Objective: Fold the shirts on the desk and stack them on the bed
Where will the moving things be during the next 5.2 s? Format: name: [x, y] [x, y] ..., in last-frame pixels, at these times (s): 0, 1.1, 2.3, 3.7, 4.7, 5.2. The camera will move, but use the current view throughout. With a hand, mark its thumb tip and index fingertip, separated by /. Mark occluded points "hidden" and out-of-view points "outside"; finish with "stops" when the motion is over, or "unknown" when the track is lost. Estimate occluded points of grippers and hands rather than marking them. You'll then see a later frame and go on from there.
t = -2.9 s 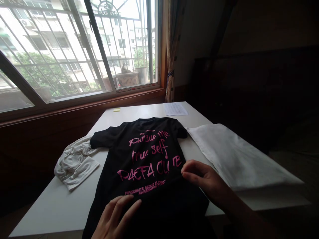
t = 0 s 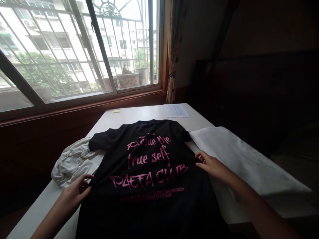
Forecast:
black T-shirt with pink lettering: [149, 171] [149, 175] [148, 174] [153, 192] [152, 183] [151, 180]
left hand: [95, 186]/[96, 180] [114, 129]/[113, 131] [134, 154]/[136, 148] [134, 211]/[139, 214] unknown
right hand: [195, 162]/[195, 159] [198, 124]/[198, 123] [164, 146]/[161, 142] [191, 188]/[191, 191] [156, 132]/[154, 131] [158, 126]/[154, 126]

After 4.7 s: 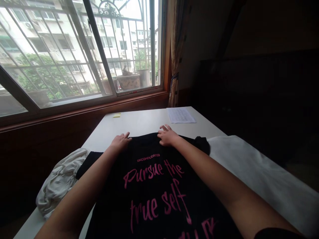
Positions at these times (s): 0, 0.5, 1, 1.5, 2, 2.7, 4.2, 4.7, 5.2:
black T-shirt with pink lettering: [157, 206] [155, 202] [154, 203] [152, 202] [152, 203] [154, 202] [155, 216] [160, 235] outside
right hand: [160, 142]/[158, 141] [163, 135]/[157, 135] [167, 138]/[167, 134] [190, 139]/[189, 136] [194, 142]/[194, 138] [211, 134]/[207, 129] outside outside outside

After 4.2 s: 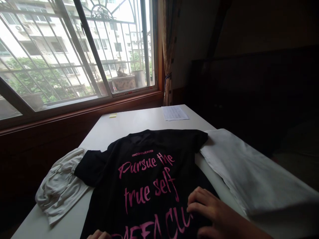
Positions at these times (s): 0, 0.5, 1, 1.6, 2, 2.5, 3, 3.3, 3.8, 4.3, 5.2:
black T-shirt with pink lettering: [150, 202] [153, 216] [156, 226] [155, 217] [154, 212] [152, 207] stops
right hand: [199, 238]/[190, 218] outside [198, 216]/[193, 219] [158, 144]/[156, 140] [158, 139]/[158, 138] [159, 135]/[156, 135] [151, 143]/[150, 139] [152, 146]/[150, 139] [186, 136]/[187, 132] [205, 131]/[205, 130] [207, 130]/[214, 132]

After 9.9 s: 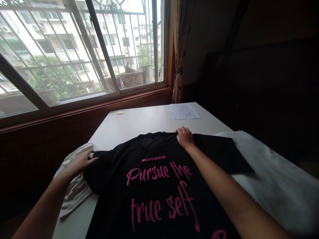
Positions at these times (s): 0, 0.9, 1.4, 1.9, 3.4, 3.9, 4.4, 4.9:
left hand: [99, 157]/[96, 153] [77, 163]/[72, 157] unknown
right hand: [179, 134]/[176, 133] [179, 135]/[177, 134] [179, 135]/[177, 134] [179, 135]/[177, 134] [163, 143]/[162, 139] [171, 142]/[174, 135] [183, 139]/[185, 132] [184, 139]/[185, 132]

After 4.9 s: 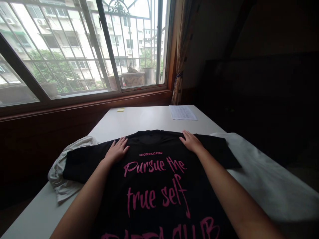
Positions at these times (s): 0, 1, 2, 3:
left hand: [129, 146]/[127, 139] [130, 147]/[128, 142] [129, 150]/[128, 143] [73, 167]/[66, 160]
right hand: [180, 137]/[182, 132] [171, 146]/[168, 137] [168, 142]/[170, 136] [168, 142]/[170, 136]

